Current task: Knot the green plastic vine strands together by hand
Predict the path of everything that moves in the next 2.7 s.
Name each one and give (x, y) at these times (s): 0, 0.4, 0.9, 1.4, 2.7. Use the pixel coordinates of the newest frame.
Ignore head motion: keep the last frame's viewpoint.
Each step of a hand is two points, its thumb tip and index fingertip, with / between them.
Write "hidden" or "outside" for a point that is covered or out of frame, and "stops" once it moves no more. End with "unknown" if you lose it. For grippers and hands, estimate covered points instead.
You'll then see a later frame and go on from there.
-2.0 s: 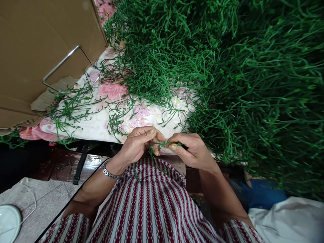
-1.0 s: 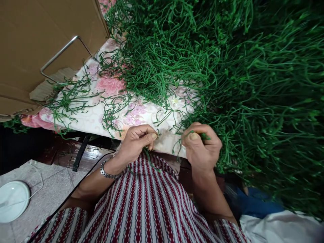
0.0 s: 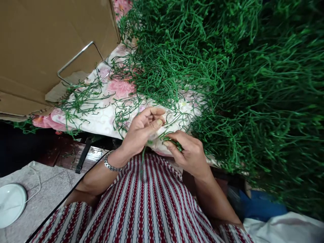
small bunch of green plastic vine strands: (158, 138) (163, 142) (162, 147) (162, 146) (160, 148)
left hand: (165, 121)/(165, 115) (161, 139)/(161, 142) (164, 149)/(148, 152) (161, 148)/(151, 151) (158, 148)/(146, 154)
right hand: (165, 142)/(164, 138) (163, 145)/(162, 140) (163, 152)/(161, 149) (163, 150)/(165, 152) (158, 155)/(158, 152)

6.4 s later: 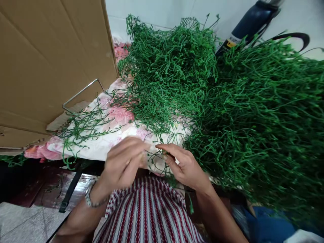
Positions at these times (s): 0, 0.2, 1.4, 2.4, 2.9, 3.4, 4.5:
tangled bunch of green plastic vine strands: (159, 161) (157, 164) (153, 158) (162, 165) (164, 164) (167, 169) hidden
left hand: (141, 155)/(153, 146) (172, 137)/(166, 142) (144, 157)/(150, 152) (158, 160)/(162, 159) (157, 161)/(163, 161) (163, 167)/(164, 173) unknown
right hand: (166, 156)/(156, 146) (163, 160)/(151, 156) (160, 157)/(158, 145) (173, 155)/(167, 152) (173, 167)/(168, 160) (170, 168)/(166, 165) (182, 183)/(177, 182)

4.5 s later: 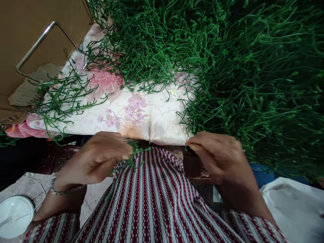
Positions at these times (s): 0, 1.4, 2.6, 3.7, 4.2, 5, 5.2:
tangled bunch of green plastic vine strands: hidden (158, 152) (141, 143) (151, 133) (154, 141) (157, 143) (155, 149)
right hand: (184, 151)/(177, 150) (160, 150)/(162, 149) (154, 147)/(157, 153) (156, 135)/(156, 134) (153, 138)/(152, 136) (166, 145)/(155, 143) (166, 148)/(157, 149)

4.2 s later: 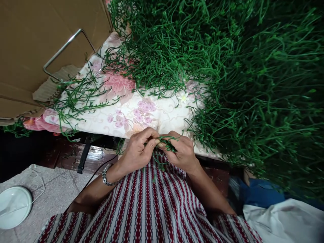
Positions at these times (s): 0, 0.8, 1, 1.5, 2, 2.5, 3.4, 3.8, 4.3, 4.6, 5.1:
tangled bunch of green plastic vine strands: (161, 147) (163, 149) (161, 155) (158, 177) (157, 174) (156, 180) (153, 172) (138, 165) (149, 144) (156, 141) (159, 140)
left hand: (157, 139)/(157, 142) (160, 145)/(158, 150) (159, 149)/(154, 155) (155, 172)/(146, 178) (156, 176)/(152, 180) (156, 182)/(151, 188) (151, 164)/(144, 172) (142, 156)/(140, 166) (154, 129)/(151, 135) (158, 126)/(155, 133) (160, 135)/(160, 130)
right hand: (160, 144)/(159, 142) (172, 151)/(161, 149) (172, 154)/(164, 155) (171, 168)/(175, 177) (168, 167)/(175, 174) (164, 180)/(168, 185) (169, 163)/(170, 169) (186, 152)/(184, 160) (170, 140)/(169, 143) (159, 138)/(159, 135) (158, 139)/(159, 139)

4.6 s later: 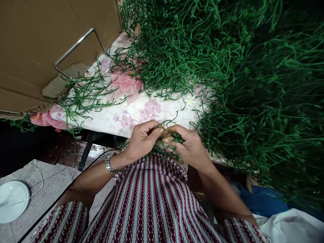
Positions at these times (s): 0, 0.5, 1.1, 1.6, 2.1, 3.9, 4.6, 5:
tangled bunch of green plastic vine strands: (162, 143) (166, 143) (165, 156) (166, 178) (161, 174) (141, 161) (155, 151) (161, 153)
left hand: (165, 128)/(161, 135) (168, 137)/(167, 133) (160, 148)/(162, 156) (148, 166)/(148, 178) (152, 160)/(147, 172) (134, 152)/(133, 156) (155, 149)/(157, 146) (163, 147)/(159, 151)
right hand: (165, 140)/(166, 138) (164, 142)/(165, 142) (167, 152)/(172, 158) (185, 172)/(184, 176) (180, 170)/(183, 180) (231, 167)/(223, 169) (279, 119)/(302, 103) (291, 116)/outside

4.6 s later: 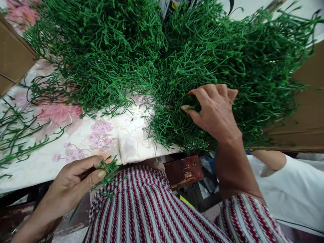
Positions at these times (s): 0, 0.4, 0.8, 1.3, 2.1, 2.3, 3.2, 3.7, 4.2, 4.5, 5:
tangled bunch of green plastic vine strands: (106, 172) (112, 171) (113, 170) (98, 162) (105, 158) (107, 159) (108, 164) (91, 171) (110, 161) (100, 164) (107, 164)
left hand: (106, 171)/(109, 166) (111, 165)/(110, 171) (111, 167)/(108, 173) (99, 151)/(98, 154) (106, 157)/(108, 153) (107, 157)/(108, 154) (103, 160)/(105, 161) (86, 154)/(85, 156) (110, 150)/(109, 154) (98, 148)/(99, 153) (108, 151)/(110, 156)
right hand: (183, 107)/(190, 94) (187, 104)/(198, 82) (201, 112)/(217, 92) unknown

